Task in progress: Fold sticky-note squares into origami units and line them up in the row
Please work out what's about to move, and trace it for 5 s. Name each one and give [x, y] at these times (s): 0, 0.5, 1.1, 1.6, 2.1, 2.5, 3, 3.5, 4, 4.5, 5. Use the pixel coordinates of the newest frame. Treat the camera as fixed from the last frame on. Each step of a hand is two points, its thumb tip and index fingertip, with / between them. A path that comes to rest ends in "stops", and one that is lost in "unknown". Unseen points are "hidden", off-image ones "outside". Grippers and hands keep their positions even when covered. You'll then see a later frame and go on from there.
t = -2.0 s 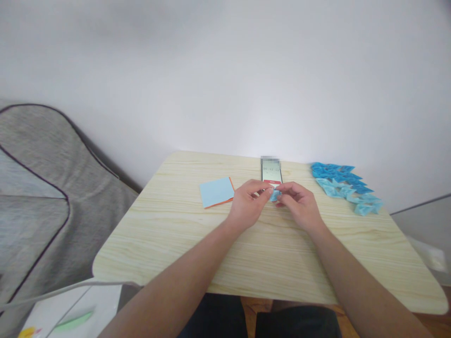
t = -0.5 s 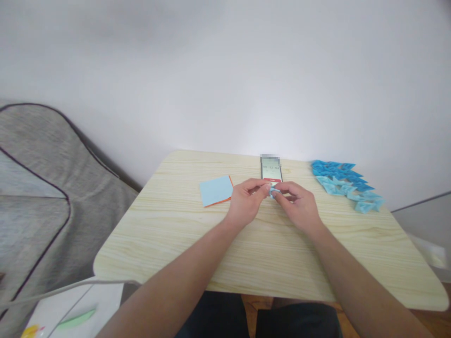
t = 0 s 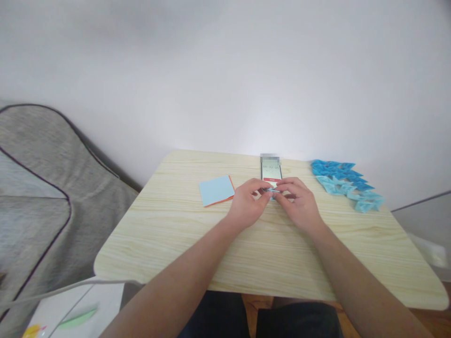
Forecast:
left hand: [272, 193]/[274, 189] [273, 192]/[274, 192] [269, 185]/[267, 186] [270, 185]/[266, 186] [271, 183]/[267, 187] [277, 192]/[270, 198] [274, 191]/[267, 199] [273, 189]/[269, 197] [270, 186]/[271, 197] [268, 185]/[269, 191] [267, 194]/[272, 190]
right hand: [275, 194]/[274, 194] [275, 195]/[275, 199] [273, 198]/[279, 186] [276, 193]/[281, 193] [276, 191]/[281, 193] [277, 193]/[282, 193] [276, 194]/[285, 192] [277, 193]/[276, 194] [278, 193]/[277, 193] [280, 189]/[282, 197] [282, 189]/[281, 186]

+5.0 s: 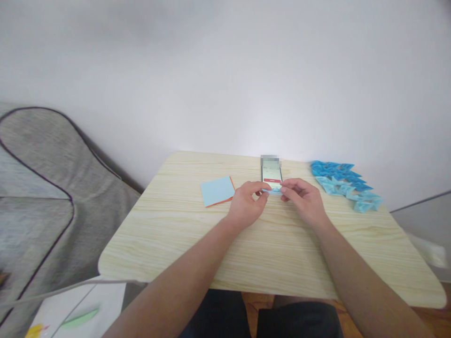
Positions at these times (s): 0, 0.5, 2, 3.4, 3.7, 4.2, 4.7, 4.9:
light blue folded origami unit: [273, 191] [273, 202] [275, 205] [356, 199] [354, 199] [346, 199] stops
left hand: [267, 194]/[272, 190] [267, 205]/[271, 206] [265, 208]/[271, 207] [270, 206]/[278, 199] [270, 205]/[278, 200] [271, 206]/[274, 209] [248, 191]/[249, 188] [233, 193]/[230, 188]
right hand: [282, 190]/[281, 186] [279, 205]/[278, 202] [276, 207]/[274, 207] [348, 198]/[345, 198] [349, 198]/[346, 196] [341, 200]/[336, 198] [280, 210]/[276, 209] [280, 211]/[276, 210]

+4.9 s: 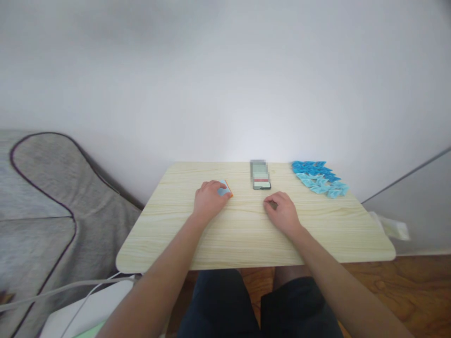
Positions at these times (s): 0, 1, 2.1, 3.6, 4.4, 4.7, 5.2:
light blue sticky-note sheet: [221, 189] [223, 188] [273, 232] [262, 235] [263, 233] stops
left hand: [228, 193]/[225, 189] [231, 194]/[226, 193] [265, 248]/[272, 245] [255, 252]/[263, 241] [258, 255]/[266, 244] [260, 254]/[266, 244] [263, 248]/[264, 246]
right hand: [269, 203]/[265, 203] [269, 203]/[266, 205] [283, 248]/[276, 230] [267, 237]/[268, 237] [268, 237]/[268, 234] [274, 231]/[274, 219] [276, 232]/[275, 219]

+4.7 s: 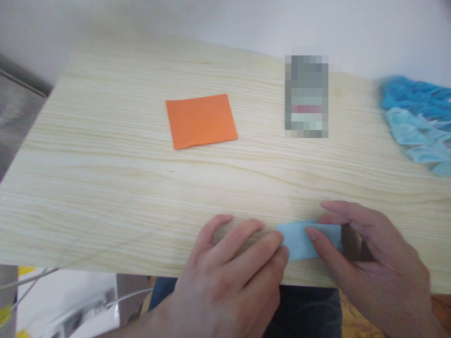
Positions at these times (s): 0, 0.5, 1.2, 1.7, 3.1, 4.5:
light blue sticky-note sheet: [307, 241] [304, 239] [306, 238] [305, 235] [311, 261] [365, 273]
left hand: [281, 274]/[297, 258] [289, 264]/[293, 260] [291, 255]/[297, 248] [291, 258]/[297, 252] [296, 308]/[306, 288] [325, 288]/[367, 299]
right hand: [316, 229]/[324, 207] [317, 228]/[324, 206] [318, 229]/[332, 206] [307, 249]/[310, 243] [334, 274]/[323, 261] [396, 291]/[369, 295]

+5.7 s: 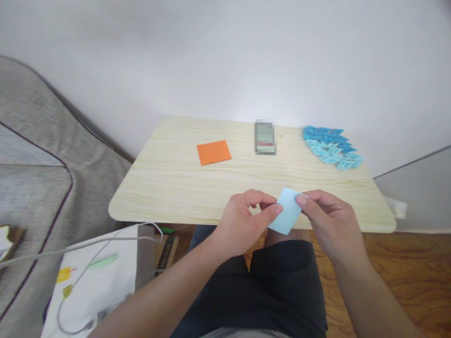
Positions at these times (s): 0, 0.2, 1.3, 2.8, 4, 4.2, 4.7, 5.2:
light blue sticky-note sheet: [285, 210] [285, 211] [287, 213] [279, 205] [274, 197] [272, 199] [271, 204] [267, 204]
left hand: [283, 208]/[284, 212] [282, 206]/[282, 211] [282, 208]/[282, 214] [273, 200]/[272, 203] [269, 192]/[265, 198] [268, 190]/[265, 192] [264, 212]/[271, 212] [261, 215]/[265, 213]
right hand: [298, 199]/[296, 201] [297, 199]/[298, 203] [289, 205]/[287, 206] [286, 211]/[282, 219] [282, 212]/[281, 228] [279, 214]/[278, 223] [285, 213]/[277, 211] [278, 211]/[274, 212]

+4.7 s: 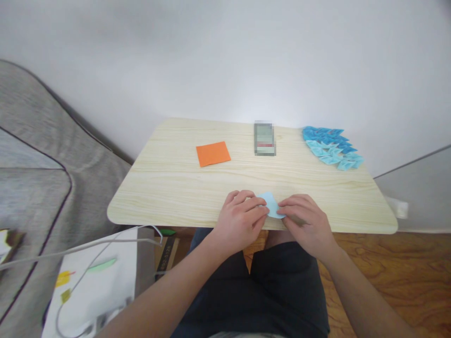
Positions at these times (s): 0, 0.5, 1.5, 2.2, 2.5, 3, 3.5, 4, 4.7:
light blue sticky-note sheet: [271, 206] [267, 205] [263, 201] stops
left hand: [264, 215]/[271, 214] [262, 217]/[265, 215] [253, 212]/[259, 209] [252, 209]/[258, 207] [254, 210]/[261, 201] [255, 210]/[262, 200] [256, 211]/[263, 200] [253, 211]/[258, 204] [255, 218]/[263, 206]
right hand: [285, 215]/[277, 213] [279, 213]/[275, 214] [270, 200]/[275, 206] [266, 201]/[272, 207] [267, 201]/[272, 207] [268, 202]/[269, 204] [267, 200]/[269, 200] stops

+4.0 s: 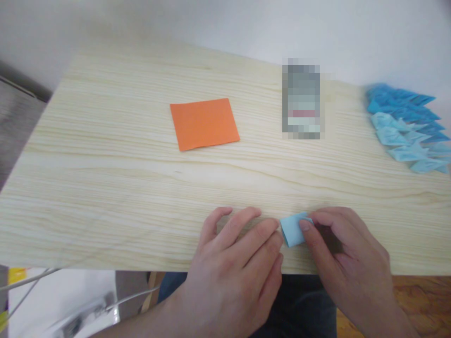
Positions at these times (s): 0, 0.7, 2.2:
left hand: [282, 255]/[293, 242] [286, 268]/[302, 247] [290, 271]/[294, 260]

